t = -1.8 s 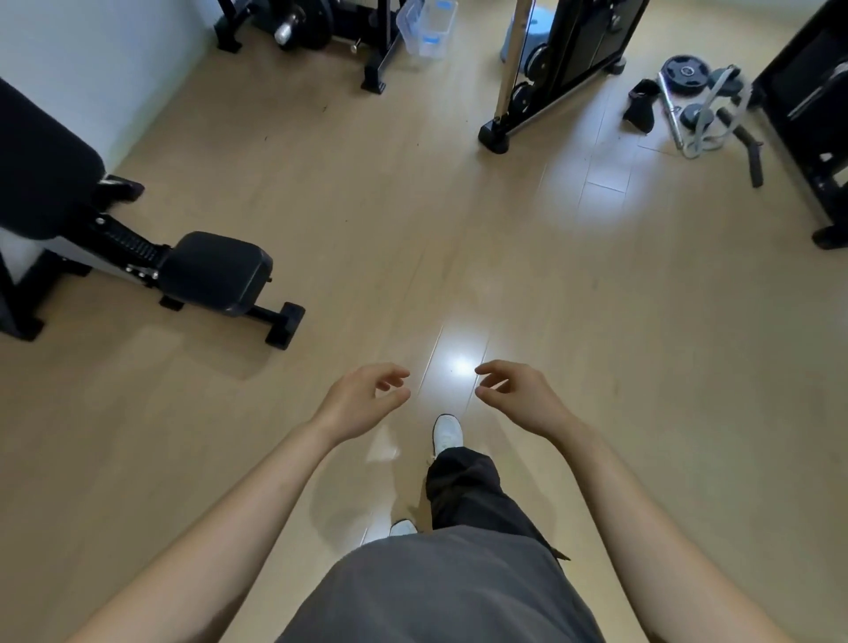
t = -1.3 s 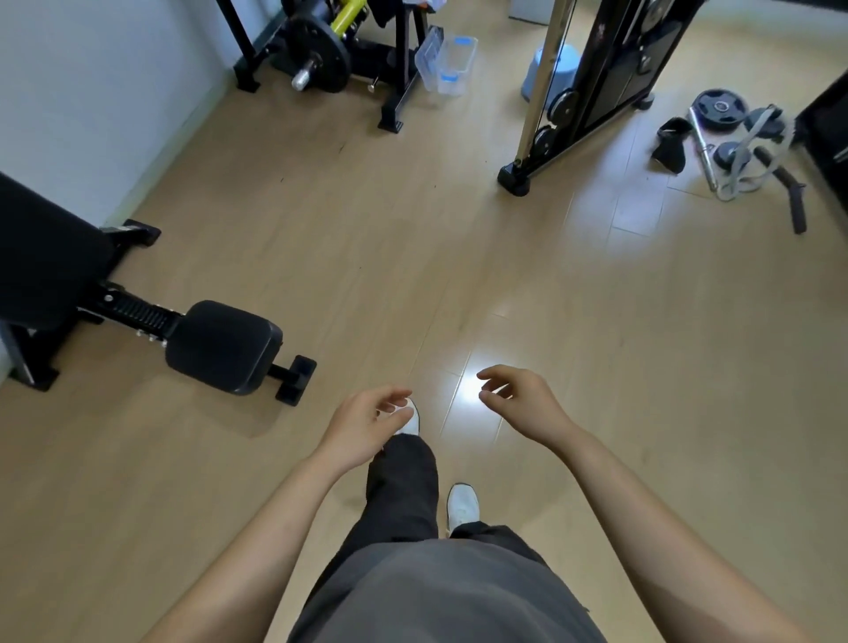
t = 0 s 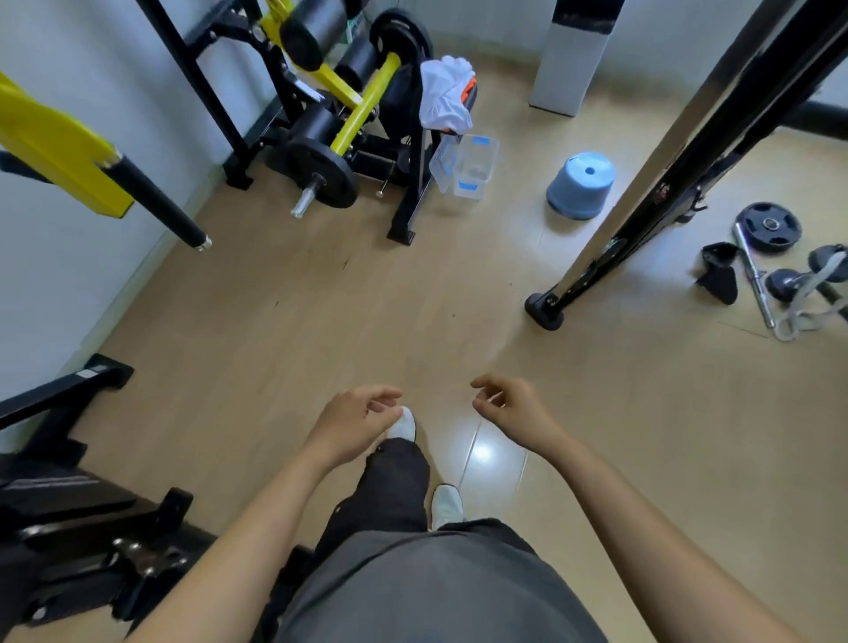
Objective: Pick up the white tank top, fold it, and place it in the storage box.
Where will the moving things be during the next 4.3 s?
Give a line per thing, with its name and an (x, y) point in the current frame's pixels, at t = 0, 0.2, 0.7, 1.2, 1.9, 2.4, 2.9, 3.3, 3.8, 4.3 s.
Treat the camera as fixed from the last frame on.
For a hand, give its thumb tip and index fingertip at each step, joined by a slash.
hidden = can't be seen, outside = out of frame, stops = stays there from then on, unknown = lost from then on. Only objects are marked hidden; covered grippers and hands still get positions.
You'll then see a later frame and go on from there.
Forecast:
white tank top: (447, 94) (447, 94) (447, 94) (447, 94) (447, 94) (447, 94) (447, 94) (440, 98) (452, 61) (453, 88)
left hand: (399, 409)/(403, 396) (396, 334)/(402, 326) (408, 174)/(413, 173) (428, 80)/(432, 79) outside/(478, 8) (462, 11)/(459, 18) (460, 56)/(448, 62) (450, 86)/(450, 88) (461, 30)/(461, 26) (484, 60)/(474, 58)
right hand: (475, 402)/(472, 390) (462, 334)/(460, 325) (456, 194)/(457, 188) (482, 90)/(481, 89) outside outside (469, 48)/(456, 52) (468, 61)/(469, 62) (469, 39)/(465, 44) (479, 57)/(479, 62)

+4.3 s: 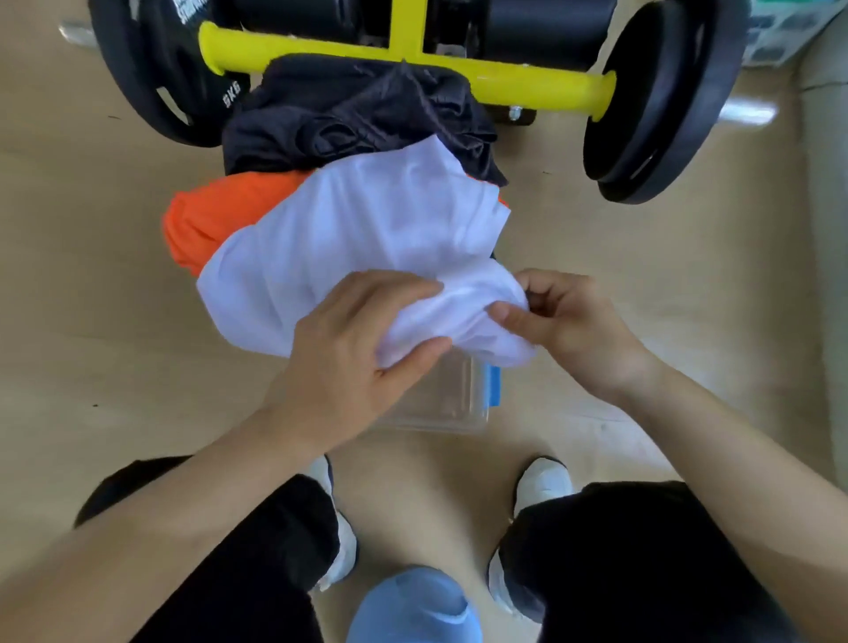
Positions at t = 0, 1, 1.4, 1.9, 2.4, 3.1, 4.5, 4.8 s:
white tank top: (371, 252) (437, 422) (459, 394) (504, 319) (488, 334) (460, 352) (405, 305) (326, 258)
left hand: (441, 332)/(427, 284) (473, 424)/(493, 407) (465, 455)/(487, 416) (472, 338)/(469, 344) (430, 389)/(448, 352) (371, 344)/(386, 322) (16, 163)/(66, 206) outside
right hand: (495, 308)/(494, 317) (496, 485)/(504, 437) (575, 375)/(588, 383) (651, 231)/(633, 245) (663, 233)/(644, 254) (654, 261)/(641, 272) (639, 151)/(622, 144) outside/(555, 19)

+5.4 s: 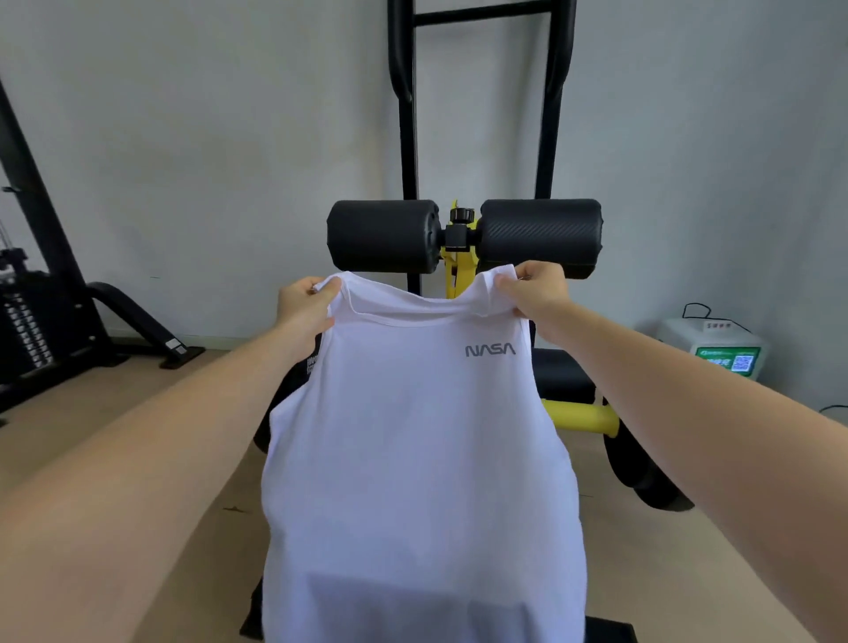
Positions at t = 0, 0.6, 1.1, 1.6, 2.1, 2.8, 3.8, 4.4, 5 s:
white tank top: (424, 457) (422, 469) (420, 519) (422, 550) (429, 534) (452, 568) (412, 575) (421, 576) (457, 580)
left hand: (336, 278)/(335, 286) (344, 320)/(344, 320) (324, 411)/(333, 414) (501, 560)/(508, 518) (522, 624)/(529, 554) (527, 627)/(531, 557) (607, 604)/(605, 618) outside (421, 599)/(397, 625)
right hand: (501, 280)/(504, 290) (495, 310)/(499, 314) (538, 410)/(517, 407) (578, 536)/(586, 518) (581, 591)/(595, 553) outside/(673, 593) (641, 588)/(651, 595) (600, 539)/(606, 567) (638, 591)/outside

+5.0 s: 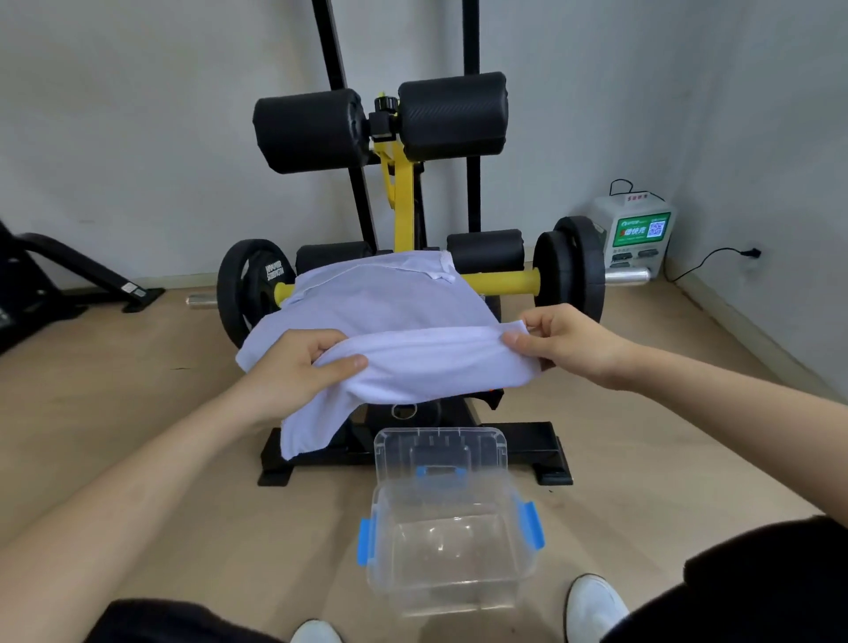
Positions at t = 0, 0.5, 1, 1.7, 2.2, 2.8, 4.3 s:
white tank top: (384, 345) (399, 348) (398, 340) (371, 336) (362, 339) (355, 332) (355, 314)
left hand: (361, 358)/(348, 377) (365, 343)/(366, 350) (398, 268)/(399, 266) (313, 337)/(302, 333) (297, 363)/(287, 364) (227, 322)/(232, 326) (205, 361)/(213, 358)
right hand: (502, 335)/(525, 355) (524, 341)/(529, 361) (516, 317)/(523, 328) (366, 303)/(365, 298) (347, 313)/(348, 311) (351, 265)/(349, 267) (415, 343)/(403, 339)

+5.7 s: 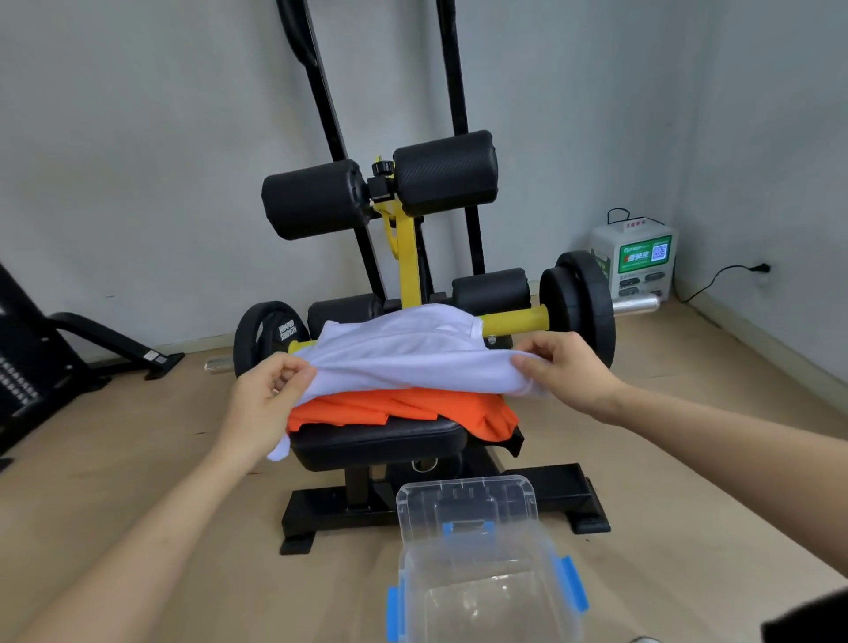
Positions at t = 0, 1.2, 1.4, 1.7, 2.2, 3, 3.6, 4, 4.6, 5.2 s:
white tank top: (404, 355) (406, 324) (399, 324) (394, 303) (377, 378) (384, 420) (400, 407) (403, 412) (398, 383) (378, 379)
left hand: (309, 374)/(316, 378) (367, 341)/(368, 338) (358, 344)/(362, 346) (335, 302)/(341, 303) (329, 417)/(338, 422) (308, 408)/(306, 376) (309, 379)/(305, 374) (322, 371)/(316, 382) (317, 362)/(308, 352) (477, 382)/(477, 344)
right hand: (519, 359)/(516, 368) (446, 342)/(448, 334) (450, 333)/(452, 336) (446, 292)/(445, 297) (460, 398)/(463, 402) (425, 392)/(422, 376) (441, 348)/(449, 344) (469, 385)/(474, 376) (469, 345)/(458, 326) (520, 381)/(526, 367)

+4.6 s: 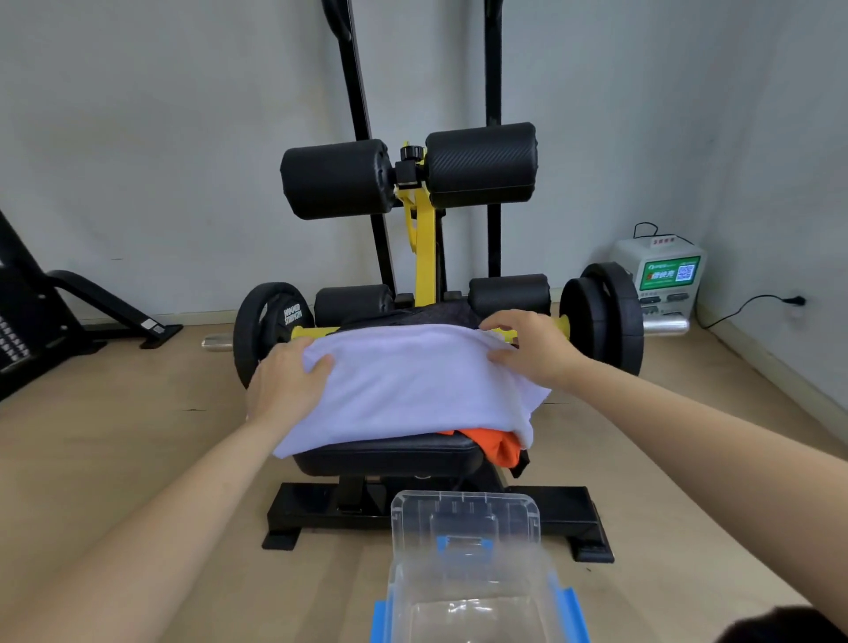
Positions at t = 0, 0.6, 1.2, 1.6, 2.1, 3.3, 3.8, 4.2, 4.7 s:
white tank top: (411, 387) (391, 382) (398, 390) (391, 389) (397, 384) (352, 390) (344, 378) (341, 386) (388, 378)
left hand: (325, 355)/(315, 343) (503, 398)/(502, 354) (530, 441)/(523, 407) (532, 378)/(527, 386) (596, 377)/(582, 361) (434, 371)/(427, 355) (288, 348)/(298, 338) (278, 384)/(281, 374) (328, 336)/(334, 326)
right hand: (494, 354)/(483, 331) (546, 400)/(553, 384) (544, 414)/(545, 392) (540, 417)/(542, 393) (582, 372)/(569, 359) (458, 391)/(437, 323) (411, 390)/(407, 350) (397, 376)/(378, 348) (458, 368)/(450, 335)

